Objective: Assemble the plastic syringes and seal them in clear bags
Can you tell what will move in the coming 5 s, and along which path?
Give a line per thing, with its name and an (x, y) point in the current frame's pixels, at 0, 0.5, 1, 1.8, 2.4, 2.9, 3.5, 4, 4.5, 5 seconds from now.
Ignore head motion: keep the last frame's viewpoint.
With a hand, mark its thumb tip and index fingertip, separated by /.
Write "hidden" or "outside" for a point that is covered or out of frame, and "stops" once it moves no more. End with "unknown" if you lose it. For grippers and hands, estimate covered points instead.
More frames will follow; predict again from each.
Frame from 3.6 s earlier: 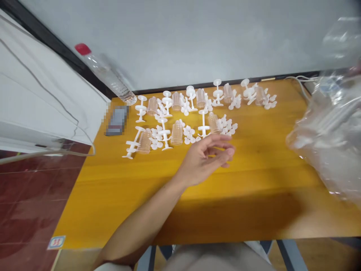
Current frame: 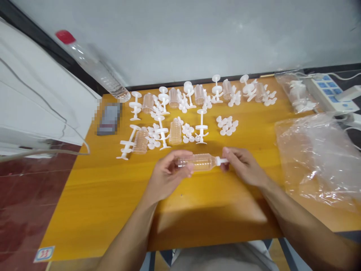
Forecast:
clear syringe barrel: (199, 162) (206, 165) (250, 119) (246, 119) (215, 143) (210, 149) (212, 151) (215, 157) (210, 156) (211, 160)
white syringe plunger with cap: (201, 127) (201, 127) (203, 123) (237, 164) (167, 155) (174, 154) (177, 157) (200, 165) (188, 160) (189, 166)
long white nozzle tip: (221, 160) (225, 162) (272, 128) (265, 129) (237, 146) (230, 151) (229, 153) (229, 155) stops
left hand: (194, 167)/(194, 159) (197, 177)/(202, 171) (212, 126)/(201, 126) (230, 154)/(238, 157) (170, 151)/(164, 149) (194, 158)/(180, 149) (208, 166)/(189, 141) (209, 171)/(183, 130) (202, 168)/(193, 152) (202, 172)/(199, 159)
right hand: (221, 152)/(231, 171) (224, 151)/(234, 172) (275, 117)/(274, 138) (268, 120)/(270, 139) (238, 136)/(246, 155) (229, 141)/(234, 159) (228, 142)/(233, 159) (229, 144)/(233, 160) (232, 139)/(233, 163) (230, 141)/(233, 164)

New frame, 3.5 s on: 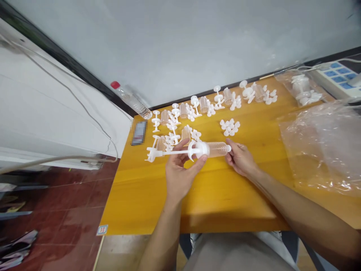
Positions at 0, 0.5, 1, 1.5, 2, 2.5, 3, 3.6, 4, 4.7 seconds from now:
clear syringe barrel: (215, 149) (214, 151) (212, 152) (213, 155) (212, 152) (213, 157) (214, 153) (214, 152) (213, 153) (210, 152)
white syringe plunger with cap: (183, 151) (197, 153) (193, 155) (193, 160) (189, 160) (193, 163) (195, 159) (195, 157) (195, 158) (189, 157)
long white nozzle tip: (228, 148) (227, 150) (229, 149) (230, 150) (230, 148) (231, 151) (238, 143) (239, 142) (238, 143) (236, 146)
left hand: (206, 156)/(191, 140) (201, 156)/(183, 131) (203, 160)/(197, 149) (203, 163)/(202, 154) (199, 167)/(194, 156) (202, 167)/(197, 163) (204, 161)/(199, 154) (205, 165)/(199, 152) (204, 161)/(201, 154) (204, 162)/(194, 149)
right hand: (225, 139)/(234, 154) (225, 140)/(233, 155) (227, 136)/(232, 157) (226, 138)/(233, 158) (228, 137)/(234, 157) (228, 138)/(235, 160) (225, 144)/(234, 146) (224, 144)/(226, 145) (223, 147)/(222, 145) (253, 145)/(255, 129)

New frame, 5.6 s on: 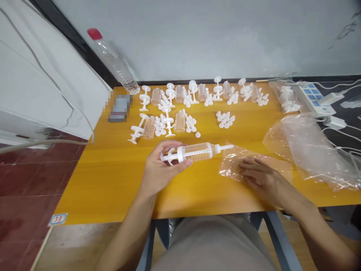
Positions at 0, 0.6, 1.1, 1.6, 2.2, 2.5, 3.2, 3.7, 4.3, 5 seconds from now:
clear syringe barrel: (197, 152) (188, 167) (204, 170) (212, 170) (214, 166) hidden hidden hidden (206, 152) hidden
white syringe plunger with cap: (176, 156) (172, 169) (189, 173) (198, 173) (203, 166) (204, 158) (208, 144) (212, 146) (204, 138) (203, 144)
long white nozzle tip: (224, 148) (206, 165) hidden hidden hidden hidden hidden hidden (210, 165) hidden
clear plastic bag: (248, 166) (247, 165) (235, 162) (229, 162) (205, 162) (205, 155) (206, 137) (207, 132) (207, 136) (204, 134)
left hand: (192, 162)/(180, 148) (185, 172)/(177, 162) (200, 177)/(190, 158) (187, 177)/(186, 172) (209, 192)/(182, 163) unknown
right hand: (248, 175)/(242, 174) (225, 168)/(220, 163) (218, 171)/(210, 166) (211, 171)/(204, 167) (220, 161)/(213, 154) (230, 167)/(230, 132) (223, 109)/(222, 125) (235, 116)/(231, 124) (221, 131)/(218, 134) (229, 126)/(227, 125)

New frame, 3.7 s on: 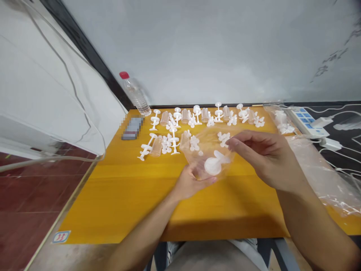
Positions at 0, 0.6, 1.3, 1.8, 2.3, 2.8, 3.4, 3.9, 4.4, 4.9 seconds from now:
white syringe plunger with cap: (213, 165) (206, 158) (205, 163) (207, 165) (201, 163) (206, 164) (209, 165) (210, 168) (208, 168) (210, 170)
small white nozzle: hidden hidden hidden hidden hidden hidden hidden hidden (231, 146) (225, 152)
left hand: (216, 178)/(212, 159) (216, 173)/(213, 163) (213, 175)/(209, 162) (214, 175)/(209, 159) (210, 174)/(206, 159) (212, 175)/(208, 159) (212, 176)/(208, 157) (208, 170)/(199, 152) (205, 168)/(196, 151) (208, 171)/(199, 153)
right hand: (230, 144)/(227, 149) (221, 153)/(218, 155) (229, 145)/(228, 144) (236, 154)/(231, 155) (228, 143)/(228, 140) (248, 144)/(248, 131) (232, 151)/(230, 141) (234, 139)/(234, 136) (228, 149)/(226, 146) (235, 158)/(225, 151)

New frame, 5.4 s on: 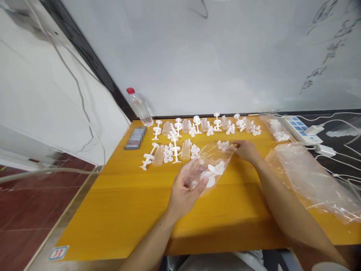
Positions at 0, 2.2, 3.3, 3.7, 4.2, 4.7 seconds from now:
white syringe plunger with cap: (208, 179) (212, 185) (213, 185) (215, 186) (215, 185) (216, 188)
clear plastic bag: (212, 167) (216, 172) (211, 167) (211, 175) (218, 172) (210, 175)
small white nozzle: hidden hidden (211, 169) (219, 166) hidden hidden
small white nozzle: hidden hidden hidden hidden (226, 147) (214, 166)
left hand: (206, 179)/(197, 160) (211, 185)/(201, 163) (213, 183)/(203, 163) (212, 185)/(206, 167) (212, 187)/(203, 164) (214, 187)/(204, 164)
right hand: (233, 146)/(233, 145) (238, 133)/(235, 132) (231, 185)/(214, 174) (231, 169)/(220, 165) (223, 147)/(223, 146) (238, 192)/(216, 187)

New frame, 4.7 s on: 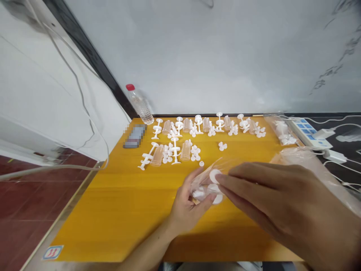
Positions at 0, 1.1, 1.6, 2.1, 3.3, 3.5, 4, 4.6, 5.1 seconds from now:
white syringe plunger with cap: (216, 197) (215, 197) (215, 199) (214, 197) (216, 200) (222, 204) (230, 187) (225, 190) (224, 192)
clear plastic bag: (210, 182) (211, 181) (218, 182) (214, 181) (218, 183) (219, 190) (228, 178) (223, 191) (221, 195)
small white nozzle: (222, 148) (222, 148) (222, 148) (229, 185) hidden hidden hidden hidden hidden
left hand: (214, 196)/(205, 169) (212, 194)/(202, 168) (213, 195)/(210, 177) (211, 195)/(203, 169) (212, 196)/(200, 168) (210, 196)/(204, 168) (211, 171)/(210, 168) (204, 162)/(207, 158) (205, 166)/(199, 151)
right hand: (241, 210)/(216, 202) (238, 206)/(216, 190) (224, 144)/(225, 142) (250, 193)/(235, 177) (251, 187)/(251, 152) (242, 187)/(234, 185) (253, 162)/(246, 163) (236, 159)/(228, 154) (231, 163)/(229, 156)

